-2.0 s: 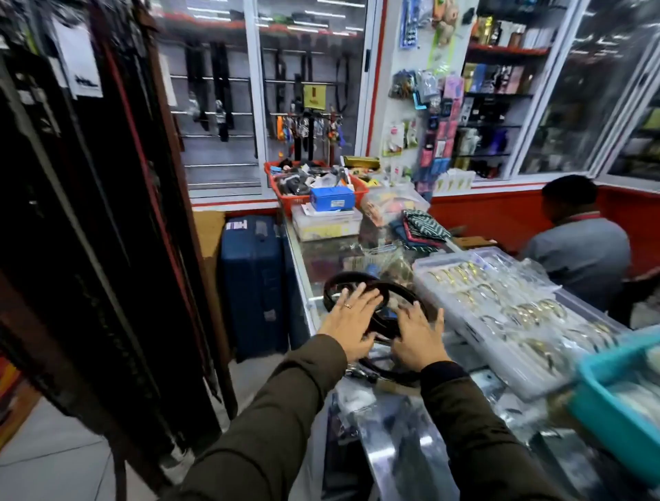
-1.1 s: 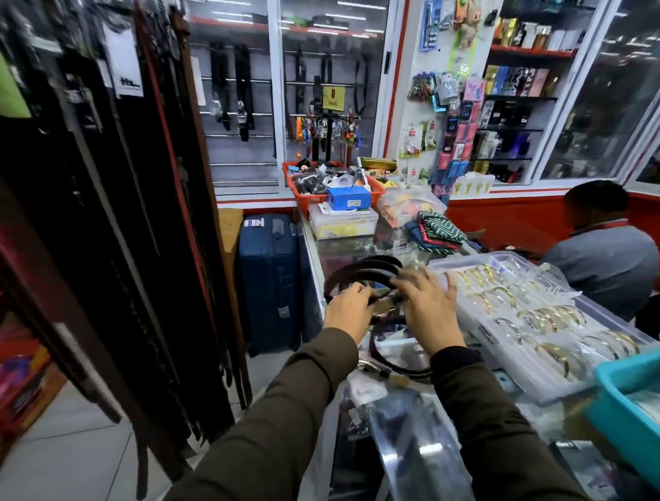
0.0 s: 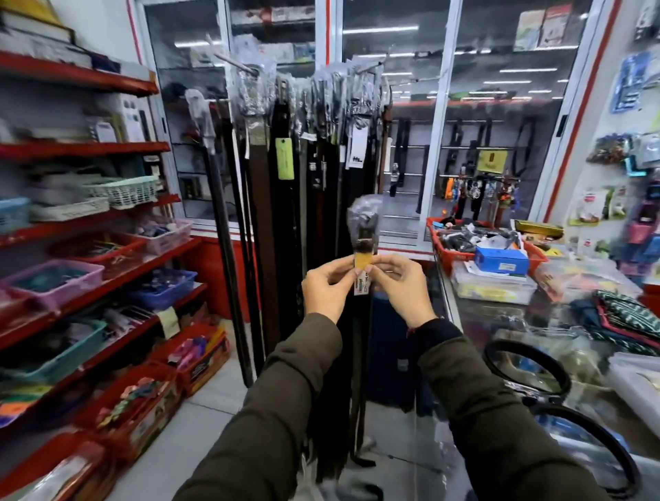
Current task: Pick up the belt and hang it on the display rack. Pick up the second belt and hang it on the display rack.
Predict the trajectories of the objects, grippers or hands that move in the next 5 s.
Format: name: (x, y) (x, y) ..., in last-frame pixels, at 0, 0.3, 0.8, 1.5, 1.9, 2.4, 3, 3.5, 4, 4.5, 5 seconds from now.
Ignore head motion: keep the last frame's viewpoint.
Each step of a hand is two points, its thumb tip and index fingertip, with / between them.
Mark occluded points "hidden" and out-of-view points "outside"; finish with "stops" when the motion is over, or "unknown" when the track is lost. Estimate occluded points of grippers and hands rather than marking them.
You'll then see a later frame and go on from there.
dark brown belt with yellow barcode tag: (359, 336) (326, 289) (236, 216) (252, 230) (256, 246) stops
black belt with yellow and white tag: (583, 450) (583, 450) (583, 450) (583, 450) (583, 450) (583, 450) (585, 446) (566, 440) (460, 422) (359, 385) (280, 325)
left hand: (361, 272)/(357, 259) (302, 210)/(298, 201) (215, 103)/(213, 95) (234, 127)/(233, 121) (250, 172)/(243, 141) (379, 308)/(379, 281) (518, 458)/(547, 431) (523, 446)/(532, 421) (442, 379)/(436, 369) (351, 328)/(348, 315) (262, 224)/(260, 214)
right hand: (368, 267)/(367, 262) (313, 204)/(310, 200) (232, 104)/(234, 100) (244, 128)/(248, 126) (290, 178)/(291, 161) (413, 318)/(422, 293) (563, 495)/(562, 480) (554, 461)/(541, 445) (459, 388)/(451, 374) (364, 334)/(358, 321) (276, 222)/(273, 212)

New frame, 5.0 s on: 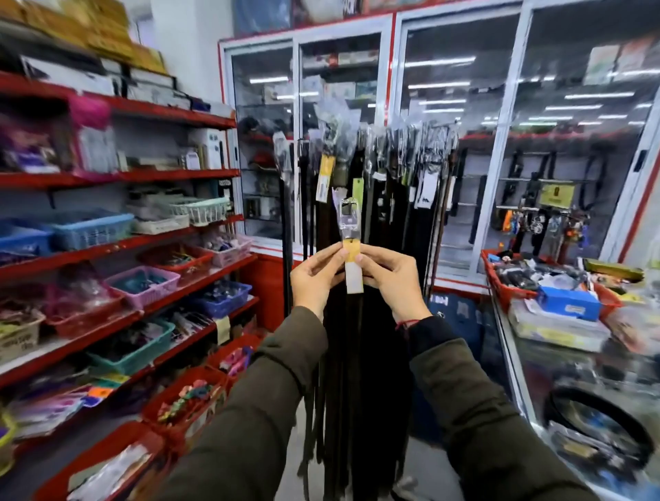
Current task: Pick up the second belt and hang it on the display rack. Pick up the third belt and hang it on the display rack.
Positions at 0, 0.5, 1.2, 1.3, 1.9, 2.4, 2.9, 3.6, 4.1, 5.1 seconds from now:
black belt with yellow and white tag: (354, 346) (319, 259) (328, 279) stops
black belt with plastic-wrapped buckle: (598, 429) (598, 429) (598, 429) (598, 429) (598, 429) (598, 429) (594, 435) (513, 403) (452, 371) (455, 263)
left hand: (346, 257)/(345, 248) (314, 151)/(312, 146) (318, 182)/(317, 168) (330, 198)/(326, 178) (436, 323)/(439, 295) (559, 425)/(564, 393) (566, 436)/(570, 431) (488, 361)/(481, 358) (459, 331)/(455, 324) (461, 171)/(455, 167)
right hand: (359, 257)/(355, 247) (326, 156)/(327, 151) (349, 185)/(346, 176) (361, 200)/(358, 184) (459, 319)/(470, 294) (595, 450)/(599, 419) (624, 477)/(596, 459) (507, 392)/(507, 373) (460, 347)/(461, 340) (471, 177)/(467, 169)

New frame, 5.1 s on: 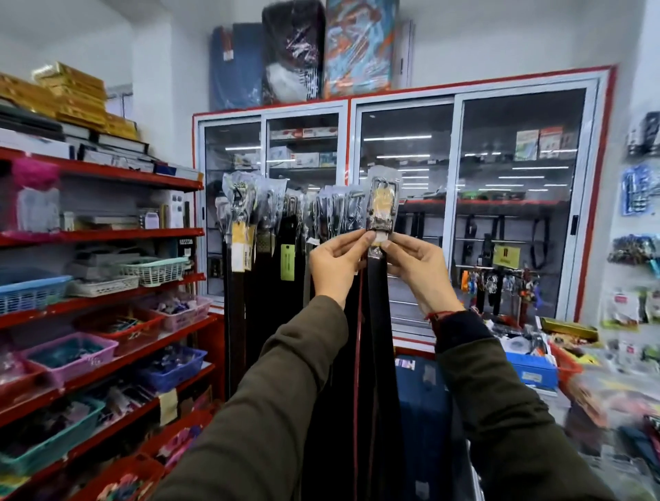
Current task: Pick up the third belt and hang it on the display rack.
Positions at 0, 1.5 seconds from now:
black belt with plastic-wrapped buckle: (379, 336) (361, 324)
left hand: (372, 240)/(368, 235) (351, 252)/(350, 214)
right hand: (383, 245)/(382, 237) (366, 254)/(370, 218)

